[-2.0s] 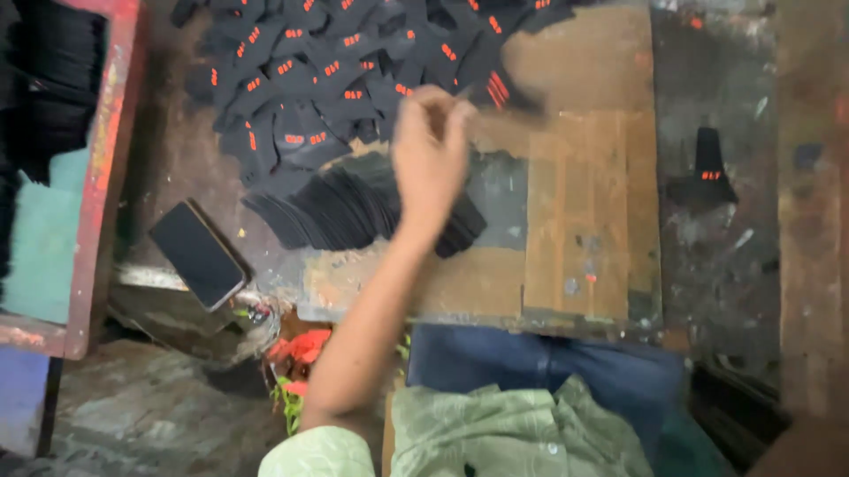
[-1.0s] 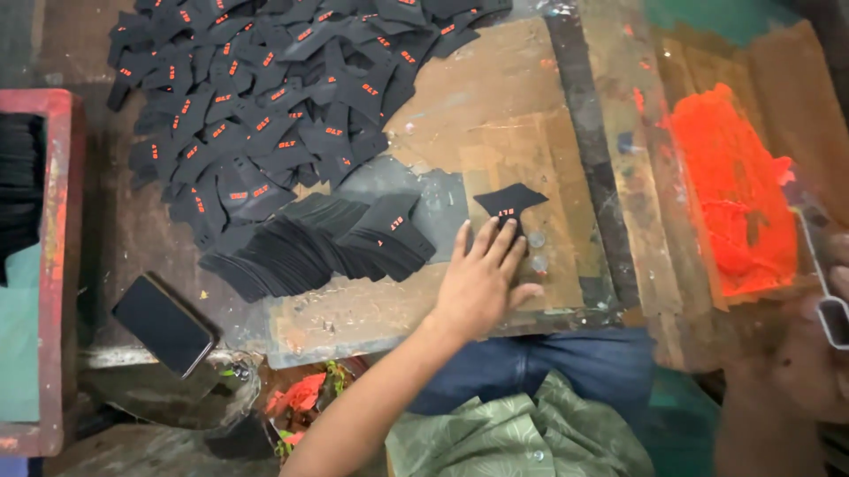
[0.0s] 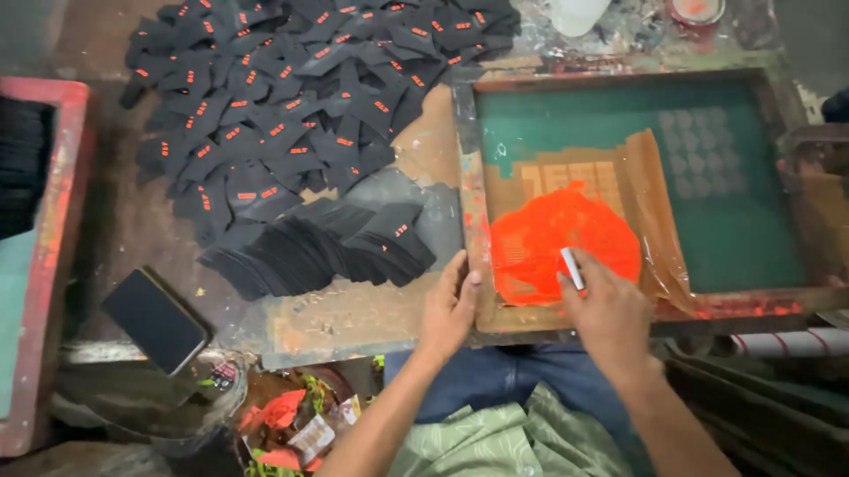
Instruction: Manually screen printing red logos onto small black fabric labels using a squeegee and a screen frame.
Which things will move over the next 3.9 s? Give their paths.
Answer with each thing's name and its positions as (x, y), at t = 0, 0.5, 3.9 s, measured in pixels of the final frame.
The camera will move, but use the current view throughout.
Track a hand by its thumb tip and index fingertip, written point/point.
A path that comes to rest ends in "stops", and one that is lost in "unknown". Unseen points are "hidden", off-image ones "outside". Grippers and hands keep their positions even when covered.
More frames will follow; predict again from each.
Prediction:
wooden screen printing frame: (634, 199) (623, 189) (707, 195)
small white squeegee: (573, 269) (528, 282) (776, 254)
left hand: (473, 275)/(460, 252) (483, 277)/(458, 251) (554, 342)/(536, 276)
right hand: (563, 277)/(574, 250) (550, 314)/(529, 289) (730, 269)/(736, 247)

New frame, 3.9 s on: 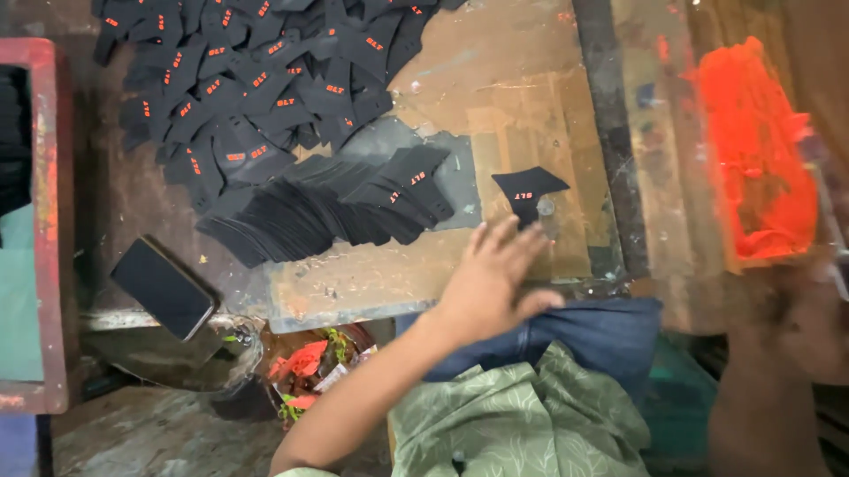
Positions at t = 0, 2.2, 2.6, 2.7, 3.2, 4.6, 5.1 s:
wooden screen printing frame: (749, 139) hidden hidden (683, 122) (642, 129) hidden hidden
small white squeegee: (829, 212) hidden hidden (644, 216) (512, 210) hidden hidden
black fabric label: hidden (497, 181) (516, 184) (516, 184) hidden hidden hidden
black fabric label: hidden (402, 177) (402, 177) (402, 177) (402, 177) (407, 171) (510, 172)
left hand: (555, 306)/(539, 234) (550, 278)/(517, 215) (552, 317)/(540, 234) (526, 266)/(514, 194) (493, 252)/(454, 212) (475, 227)/(430, 182) (560, 292)/(539, 225)

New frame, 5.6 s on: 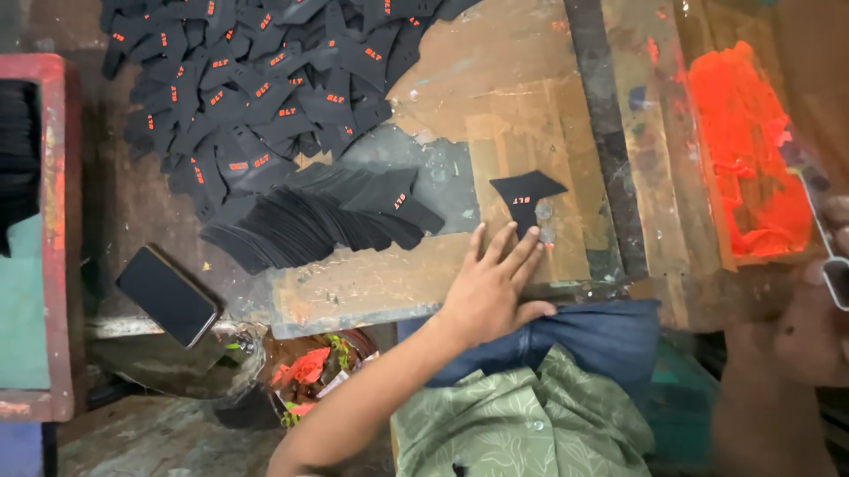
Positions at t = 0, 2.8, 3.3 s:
wooden screen printing frame: (736, 146) (732, 153) (643, 147)
small white squeegee: (820, 225) (806, 243) (533, 247)
left hand: (552, 308)/(537, 241) (549, 308)/(540, 240) (494, 260)/(458, 223)
right hand: (822, 254)/(831, 233) (752, 247)/(760, 218) (558, 270)/(532, 249)

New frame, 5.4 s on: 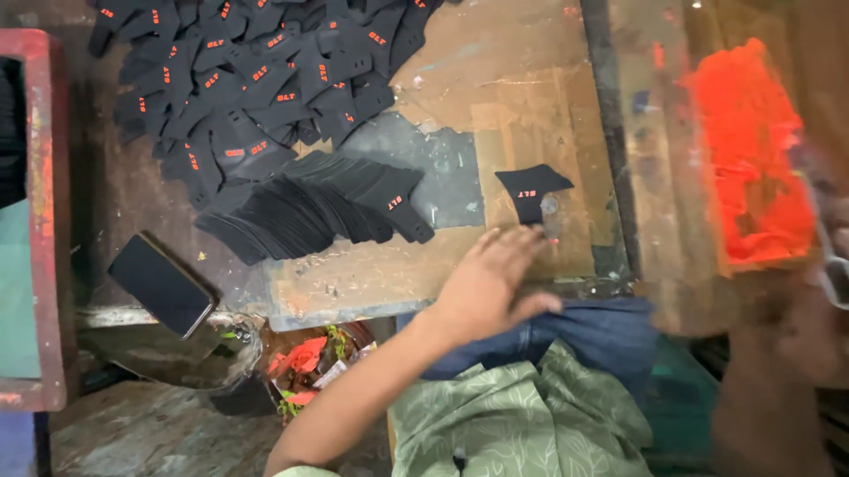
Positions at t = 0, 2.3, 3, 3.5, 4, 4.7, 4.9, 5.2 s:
wooden screen printing frame: (743, 139) (747, 112) (759, 133) (662, 118) (662, 118) hidden hidden hidden
small white squeegee: (823, 225) hidden (842, 144) (558, 239) (535, 236) hidden hidden hidden
black fabric label: (395, 200) (395, 200) (530, 174) hidden hidden (515, 195) (426, 144) hidden
black fabric label: hidden hidden (398, 190) (398, 190) (398, 190) (398, 190) (412, 191) (448, 195)
left hand: (558, 309)/(545, 236) (400, 196)/(323, 163) (562, 292)/(537, 216) (506, 235)/(480, 198) (506, 239)/(471, 198) (495, 175)/(481, 166) (413, 159)/(394, 153) (509, 264)/(457, 216)
right hand: (819, 257)/(811, 242) (721, 252)/(725, 237) (789, 231)/(801, 205) (584, 260)/(565, 240) (555, 265)/(531, 240) unknown

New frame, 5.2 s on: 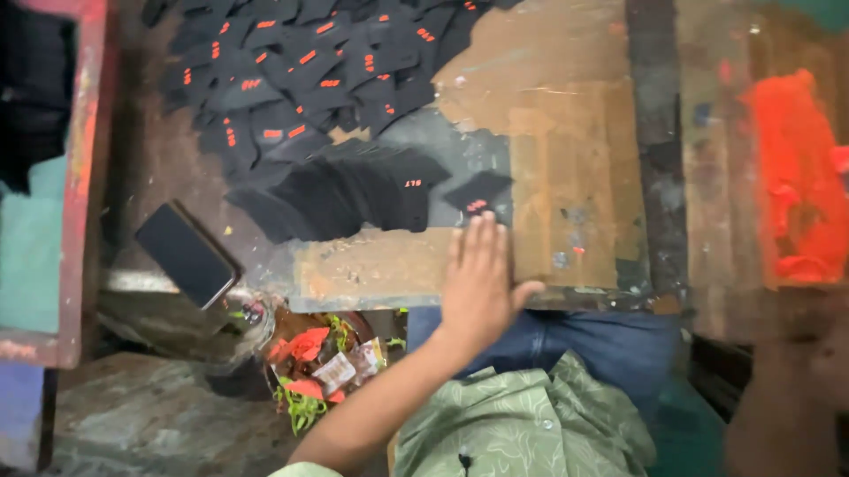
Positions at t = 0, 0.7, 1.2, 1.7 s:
wooden screen printing frame: hidden (744, 152) (705, 155) (709, 158)
small white squeegee: hidden (707, 240) (578, 234) (571, 215)
black fabric label: (478, 199) (546, 185) hidden hidden
left hand: (532, 274)/(485, 221) (569, 278)/(557, 210) (531, 244)/(507, 212) (535, 258)/(509, 216)

